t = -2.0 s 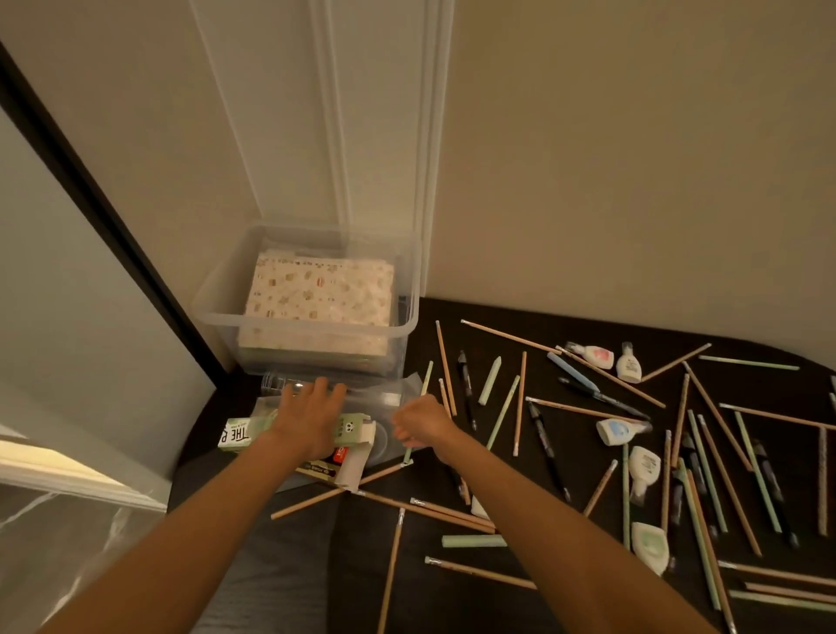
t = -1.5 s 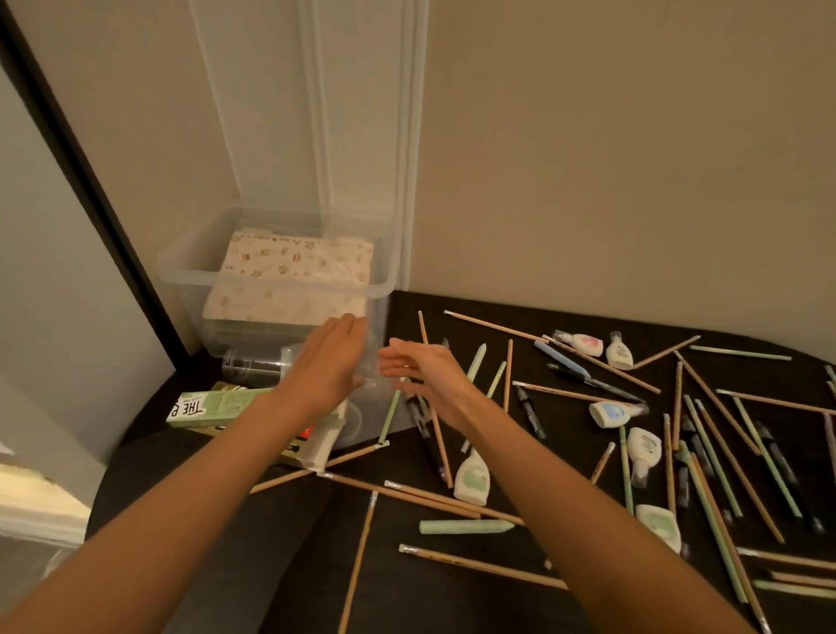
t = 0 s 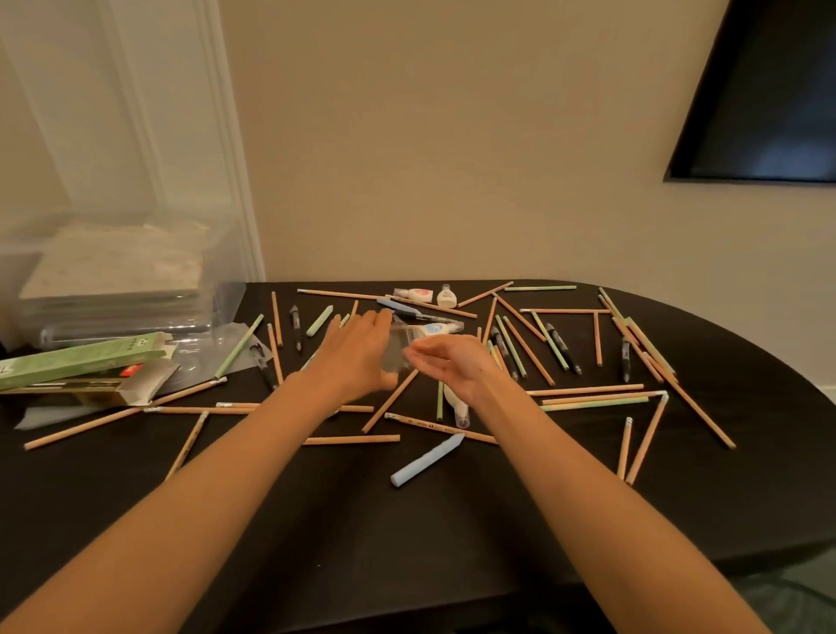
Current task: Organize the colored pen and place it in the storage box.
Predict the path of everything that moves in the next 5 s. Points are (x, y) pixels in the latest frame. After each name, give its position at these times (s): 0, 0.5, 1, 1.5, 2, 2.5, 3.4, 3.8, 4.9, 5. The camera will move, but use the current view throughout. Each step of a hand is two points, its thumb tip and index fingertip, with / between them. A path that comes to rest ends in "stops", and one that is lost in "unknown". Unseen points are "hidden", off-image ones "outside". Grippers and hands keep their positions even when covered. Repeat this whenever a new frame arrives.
small clear plastic pen case: (396, 346) (393, 341) (394, 333) (369, 326) (353, 345) (353, 327) (338, 297) (342, 303) (341, 340) (342, 339)
light blue highlighter pen: (427, 461) (427, 461) (427, 461) (417, 468) (411, 319) (365, 329) hidden hidden hidden hidden
light blue highlighter pen: (398, 307) (398, 307) (398, 307) (398, 307) (398, 307) (398, 307) (390, 301) (411, 274) (378, 320) (376, 320)
left hand: (400, 369)/(392, 311) (412, 359)/(407, 310) (414, 356)/(405, 308) (395, 342)/(368, 304) (373, 362)/(349, 324) (373, 336)/(348, 302) (380, 300)/(365, 270) (385, 306)/(366, 278) (363, 353)/(343, 318) (362, 355)/(342, 322)
right hand: (410, 344)/(407, 337) (411, 350)/(400, 345) (416, 331)/(410, 339) (422, 469)/(412, 464) (422, 306)/(428, 292) (374, 316)/(365, 318) (402, 305)/(414, 302) (403, 279)/(421, 263) (375, 310)/(384, 300) (380, 310)/(372, 312)

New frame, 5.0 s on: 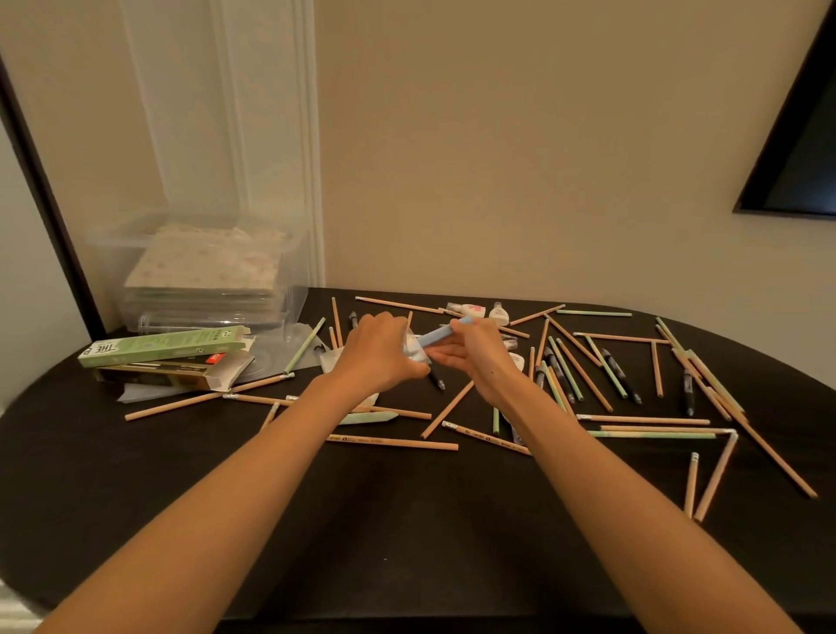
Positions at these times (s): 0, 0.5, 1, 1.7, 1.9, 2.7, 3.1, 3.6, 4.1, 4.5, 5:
small clear plastic pen case: (409, 346) (389, 339) (349, 350) (407, 352) (437, 365) (430, 364) (386, 340) (351, 298) (376, 287) (433, 322) (431, 332)
light blue highlighter pen: (444, 331) (396, 343) hidden hidden hidden hidden hidden hidden hidden hidden hidden
light green highlighter pen: (367, 417) (367, 417) (348, 418) (486, 344) (481, 340) (439, 353) (392, 338) hidden hidden hidden hidden
light green highlighter pen: (381, 324) (381, 324) (381, 324) (381, 324) (381, 324) (381, 324) (381, 324) (376, 332) (418, 278) (449, 292) hidden
left hand: (429, 363)/(409, 330) (409, 350)/(389, 332) (374, 361)/(350, 352) (426, 363)/(406, 335) (451, 379)/(437, 345) (450, 377)/(434, 353) (404, 349)/(383, 321) (365, 304)/(344, 287) (392, 292)/(370, 278) (456, 334)/(441, 315) (460, 322)/(422, 289)
right hand: (448, 321)/(439, 323) (420, 330)/(395, 337) (374, 413)/(370, 409) (470, 350)/(468, 344) (482, 332)/(465, 337) (453, 343)/(448, 333) (427, 314)/(398, 332) (382, 330)/(369, 323) (418, 272)/(424, 269) (455, 283)/(466, 271) (485, 291)/(449, 293)

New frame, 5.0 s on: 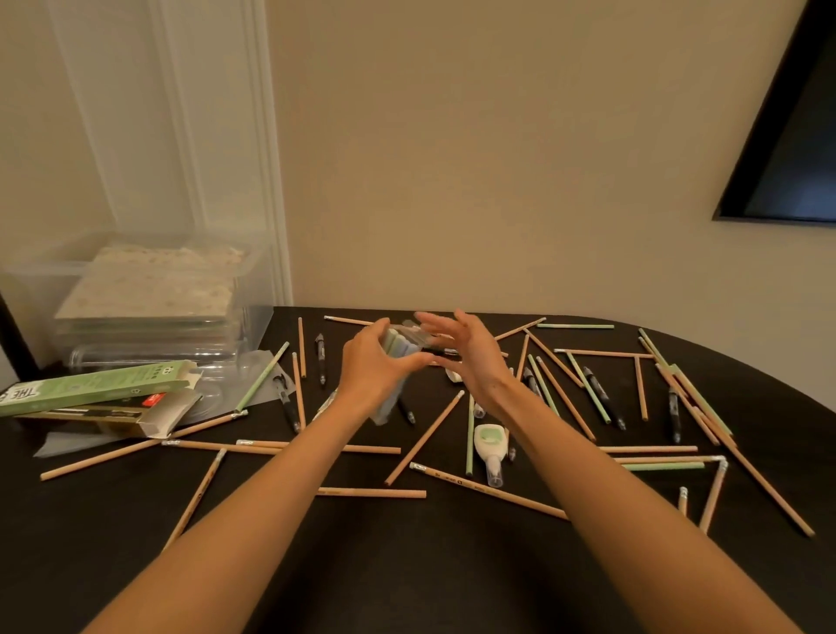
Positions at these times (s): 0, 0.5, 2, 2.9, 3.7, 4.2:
small clear plastic pen case: (396, 362) (384, 383) (371, 398) (364, 351) (242, 187) (201, 247)
left hand: (428, 351)/(387, 314) (377, 344)/(363, 328) (368, 365)/(363, 358) (333, 310)/(344, 323) (221, 212)/(227, 228) (196, 263)/(193, 271)
right hand: (454, 316)/(415, 319) (403, 366)/(387, 358) (390, 352)/(380, 347) (403, 321)/(405, 318) (279, 220)/(286, 209) (222, 253)/(224, 240)

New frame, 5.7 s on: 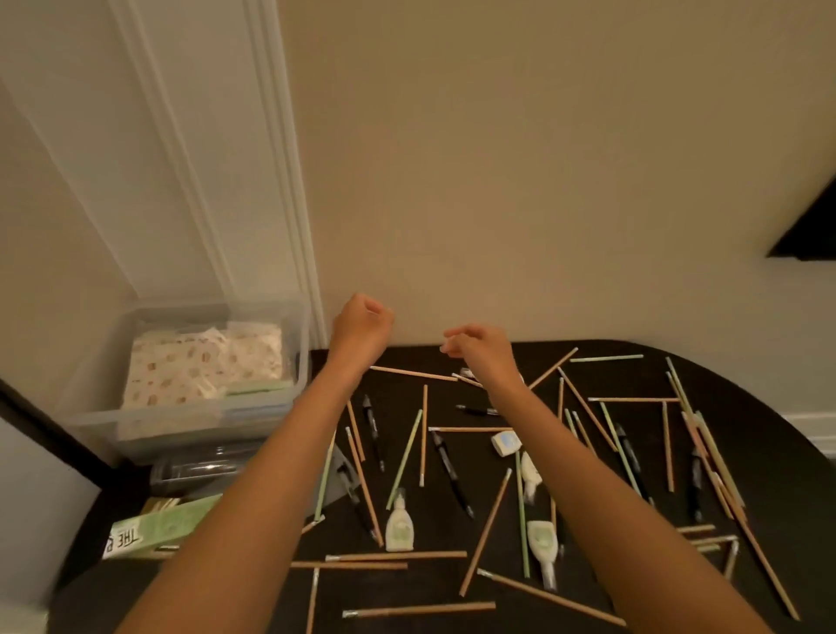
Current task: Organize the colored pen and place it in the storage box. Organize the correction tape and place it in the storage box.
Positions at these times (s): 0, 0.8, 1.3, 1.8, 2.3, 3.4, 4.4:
left hand: (382, 309)/(387, 313) outside outside outside outside outside outside
right hand: (448, 342)/(437, 338) outside outside outside outside outside outside

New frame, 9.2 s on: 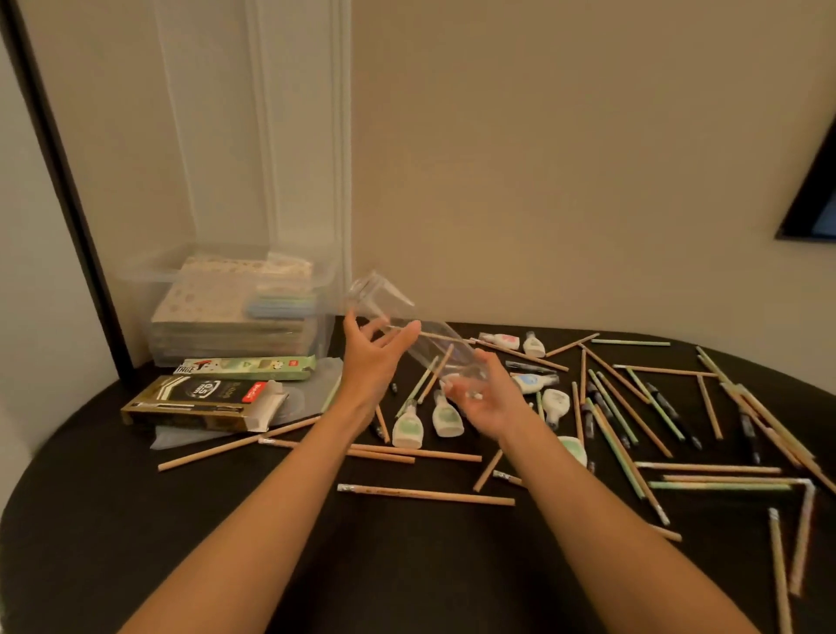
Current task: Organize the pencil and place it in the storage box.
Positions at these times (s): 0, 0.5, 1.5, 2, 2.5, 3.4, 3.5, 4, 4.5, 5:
clear plastic pencil tube: (418, 335) (365, 363) (331, 388) (361, 377) (374, 378) (378, 401) (380, 399) (384, 378) (378, 389) (359, 406)
pair of wooden pencils: (376, 452) (376, 452) (405, 420) (523, 328) (459, 334) (442, 388) (435, 392) (430, 370) (376, 402) (356, 420)
left hand: (415, 324)/(362, 302) (414, 358)/(398, 304) (376, 384)/(357, 339) (405, 379)/(389, 330) (421, 381)/(406, 330) (412, 409)/(410, 364) (412, 406)/(414, 362) (428, 387)/(420, 338) (421, 394)/(408, 344) (406, 408)/(391, 356)
right hand: (465, 352)/(450, 360) (458, 418)/(451, 418) (411, 430)/(414, 421) (523, 318)/(520, 318) (458, 335)/(449, 340) (481, 405)/(477, 402) (479, 397)/(474, 388) (470, 359)/(464, 351) (466, 364)/(473, 328) (426, 509)/(433, 497)

